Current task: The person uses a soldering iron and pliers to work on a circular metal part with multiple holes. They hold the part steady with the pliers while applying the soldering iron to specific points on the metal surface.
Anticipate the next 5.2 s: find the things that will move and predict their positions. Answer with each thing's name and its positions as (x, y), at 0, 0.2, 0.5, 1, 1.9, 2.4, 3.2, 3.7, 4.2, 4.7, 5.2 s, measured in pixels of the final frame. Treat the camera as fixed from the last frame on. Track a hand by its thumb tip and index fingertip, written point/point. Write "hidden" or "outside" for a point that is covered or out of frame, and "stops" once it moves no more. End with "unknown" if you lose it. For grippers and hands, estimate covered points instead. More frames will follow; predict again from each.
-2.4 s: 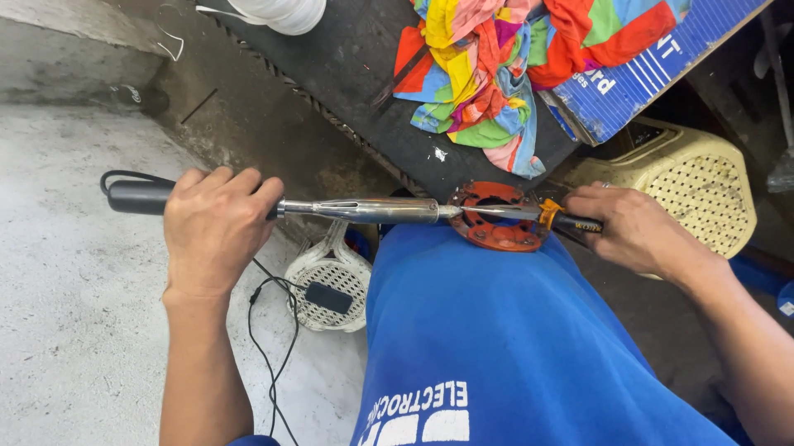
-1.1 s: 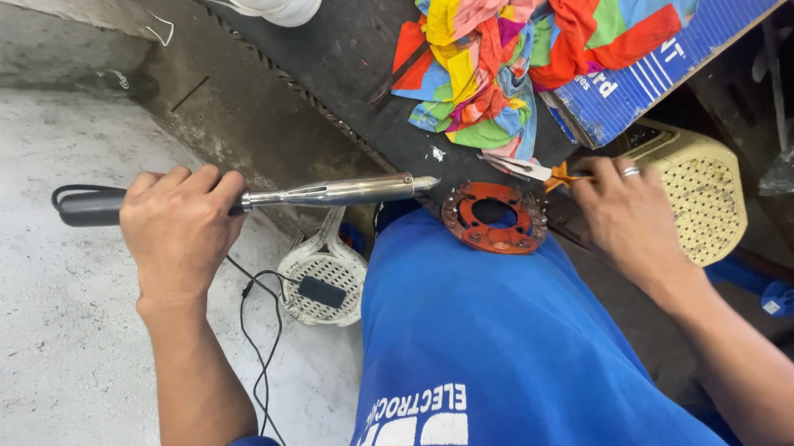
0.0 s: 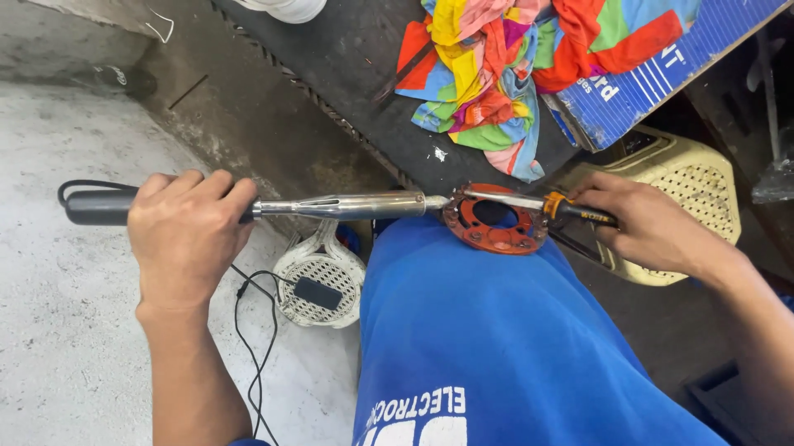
soldering iron with black handle: (258, 208) (267, 212) (272, 210) (272, 209) (270, 208) (271, 207) (259, 206) (257, 203) (274, 219) stops
long-nose pliers with orange and black handles: (550, 204) (551, 213) (545, 212) (542, 210) (538, 210) (539, 210) (541, 207) (583, 156) (544, 207) stops
left hand: (236, 202)/(229, 216) (249, 201)/(240, 217) (256, 214)/(247, 214) (252, 200)/(246, 214) (249, 194)/(244, 214) (250, 191)/(245, 211) (242, 196)/(227, 213) (244, 197)/(224, 210) (261, 218)/(245, 223) stops
right hand: (606, 234)/(568, 207) (604, 238)/(568, 212) (598, 237)/(561, 215) (597, 236)/(555, 210) (588, 230)/(548, 210) (588, 231)/(547, 211) (584, 223)/(560, 206) (603, 199)/(596, 180) (599, 230)/(559, 205) (593, 227)/(559, 211) (589, 231)/(549, 210)

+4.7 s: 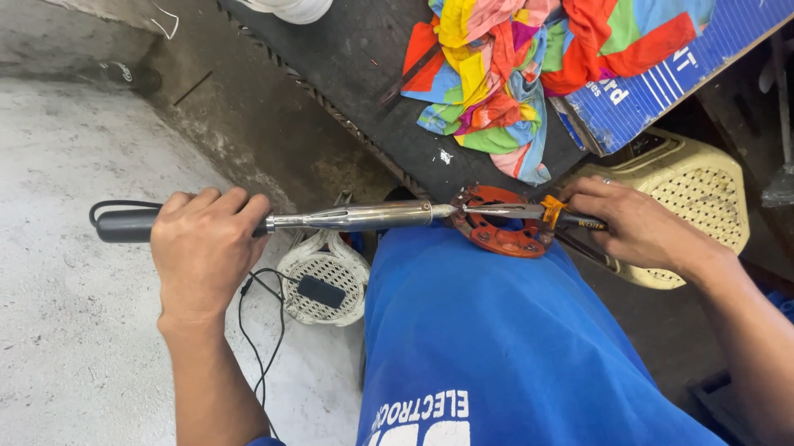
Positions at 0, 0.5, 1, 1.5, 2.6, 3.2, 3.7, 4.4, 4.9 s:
soldering iron with black handle: (275, 222) (275, 224) (274, 223) (278, 223) (275, 216) (280, 208) (273, 204) (311, 205) (295, 240)
long-nose pliers with orange and black handles: (550, 212) (546, 214) (545, 213) (546, 213) (542, 202) (539, 212) (533, 208) (550, 164) (541, 176)
red circular metal plate with holes: (502, 221) (502, 221) (502, 221) (502, 221) (497, 219) (499, 219) (493, 218) (486, 223) (486, 223)
left hand: (265, 219)/(249, 226) (263, 222)/(247, 229) (263, 223)/(247, 227) (262, 216)/(250, 226) (253, 215)/(249, 222) (247, 200)/(251, 215) (259, 207)/(246, 205) (299, 222)/(275, 218) (280, 250)/(262, 249)
right hand: (600, 233)/(565, 216) (595, 237)/(554, 215) (595, 238)/(555, 217) (588, 235)/(554, 214) (583, 223)/(565, 208) (579, 228)/(543, 212) (574, 234)/(537, 211) (536, 207)/(540, 199) (543, 204)/(553, 197)

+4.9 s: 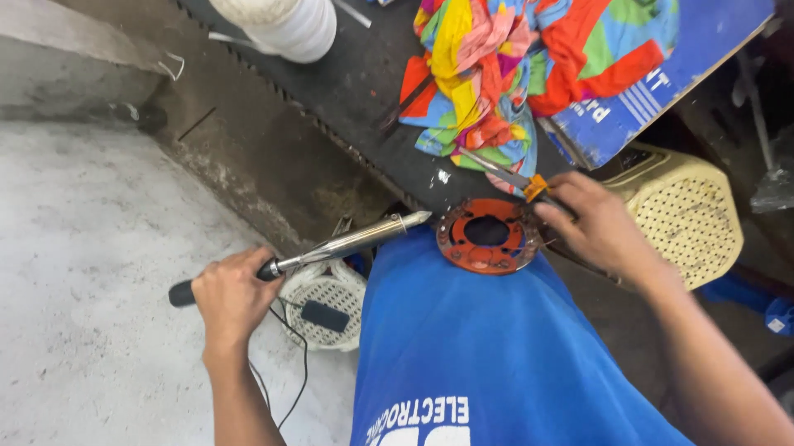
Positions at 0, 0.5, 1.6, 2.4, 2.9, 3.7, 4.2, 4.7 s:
soldering iron with black handle: (299, 260) (290, 244) (291, 240) (289, 235) (287, 235) (290, 237) (291, 226) (363, 212)
long-nose pliers with orange and black handles: (532, 187) (529, 228) (521, 227) (520, 225) (518, 223) (521, 221) (521, 228) (522, 228)
left hand: (284, 271)/(267, 270) (275, 250)/(255, 250) (279, 246)/(258, 241) (271, 237)/(257, 235) (274, 238)/(256, 236) (275, 241)/(255, 238) (276, 230)/(258, 225) (359, 240)/(341, 236)
right hand: (537, 213)/(546, 207) (541, 249)/(542, 232) (533, 247)/(530, 231) (532, 244)/(528, 229) (530, 241)/(529, 229) (530, 240)/(544, 228) (526, 248)/(532, 234) (524, 250)/(544, 246)

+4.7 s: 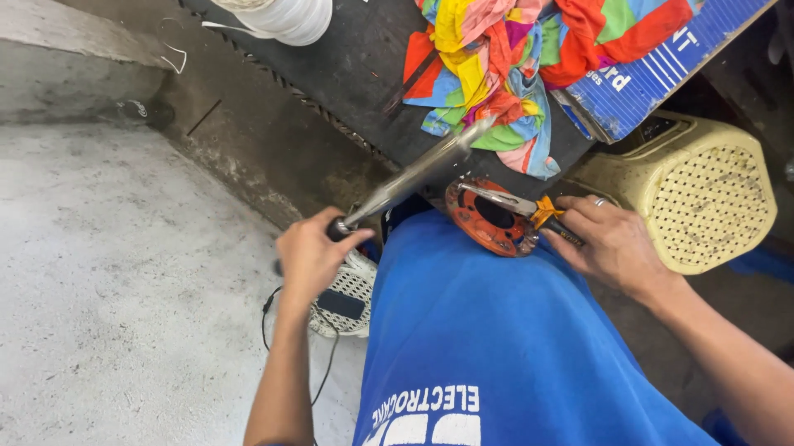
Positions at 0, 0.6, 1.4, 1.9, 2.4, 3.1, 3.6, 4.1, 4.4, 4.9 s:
soldering iron with black handle: (375, 202) (424, 169) (427, 168) (426, 187) (352, 223) (340, 266) (329, 234) (324, 223) (324, 229) (347, 265)
long-nose pliers with orange and black handles: (541, 212) (530, 218) (548, 173) (531, 163) (526, 131) (561, 202) (512, 227) stops
red circular metal plate with holes: (493, 218) (487, 219) (492, 214) (486, 225) (488, 200) (486, 177) stops
left hand: (372, 231)/(353, 227) (458, 231)/(413, 227) (460, 230)/(412, 227) (456, 245)/(414, 237) (362, 254)/(339, 262) (339, 281)/(312, 280) (325, 253)/(297, 250) (320, 237)/(293, 233) (321, 245)/(295, 241) (347, 284)/(322, 287)
right hand: (544, 235)/(565, 230) (535, 241)/(547, 236) (537, 217)/(554, 205) (498, 219)/(528, 195) (509, 194)/(530, 160) (540, 229)/(556, 219) (506, 263)/(519, 251) (516, 266)/(524, 246) (515, 267)/(521, 248) (524, 258)/(524, 241)

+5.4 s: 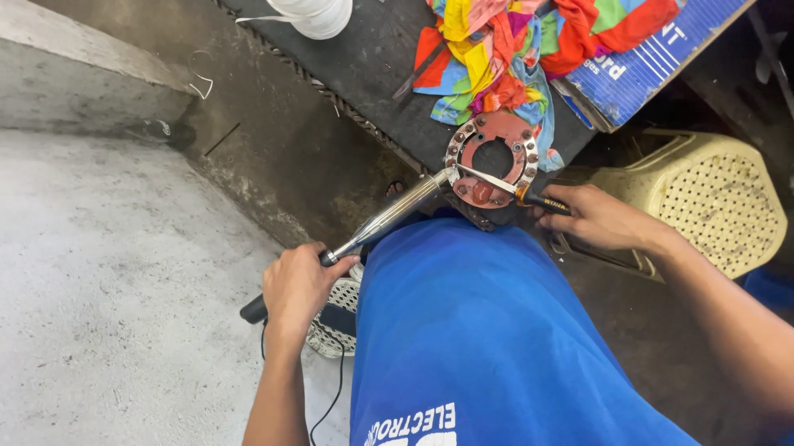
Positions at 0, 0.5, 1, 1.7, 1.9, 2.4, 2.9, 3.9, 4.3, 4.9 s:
soldering iron with black handle: (350, 245) (346, 239) (340, 235) (334, 224) (334, 223) (329, 221) (332, 223) (323, 216) (327, 220) (327, 223)
long-nose pliers with orange and black handles: (521, 193) (521, 188) (532, 179) (530, 172) (530, 170) (530, 166) (543, 163) (657, 125) (613, 192) (630, 217)
left hand: (357, 258)/(322, 249) (351, 252)/(316, 244) (345, 247)/(311, 244) (341, 237)/(307, 237) (340, 237)/(307, 237) (338, 231)/(305, 231) (340, 235)/(310, 224) (335, 229)/(296, 226) (339, 231)/(301, 222) (340, 236)/(301, 232)
right hand: (543, 221)/(535, 218) (550, 212)/(532, 207) (567, 214)/(554, 189) (566, 189)/(560, 180) (566, 187)/(559, 178) (571, 184)/(559, 168) (584, 181)/(572, 166) (648, 176)/(654, 146) (617, 241)/(599, 215) (635, 262)/(617, 234)

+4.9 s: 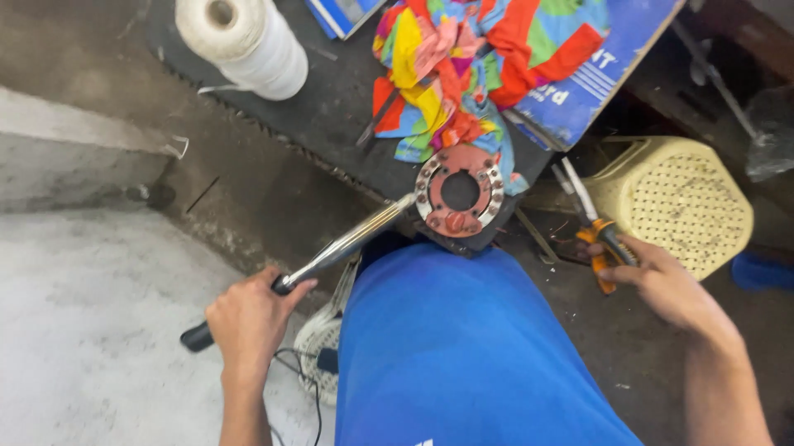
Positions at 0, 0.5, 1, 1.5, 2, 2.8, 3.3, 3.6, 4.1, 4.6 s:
long-nose pliers with orange and black handles: (592, 227) (506, 204) (493, 197) (492, 197) (495, 211) (492, 235) (466, 260) (431, 271) (442, 267) (450, 262)
left hand: (315, 282)/(276, 283) (318, 282)/(283, 286) (308, 283)/(282, 285) (303, 284)/(279, 285) (303, 286)/(278, 287) (296, 289)/(269, 292) (300, 273)/(274, 287) (297, 280)/(274, 282) (302, 284)/(273, 284) (317, 298)/(285, 301)
right hand: (604, 271)/(583, 244) (548, 233)/(524, 211) (531, 214)/(514, 206) (527, 210)/(514, 203) (517, 235)/(513, 228) (491, 273)/(489, 265) (468, 290)/(463, 284) (423, 296)/(424, 296) (439, 291)/(439, 293) (446, 288)/(445, 289)

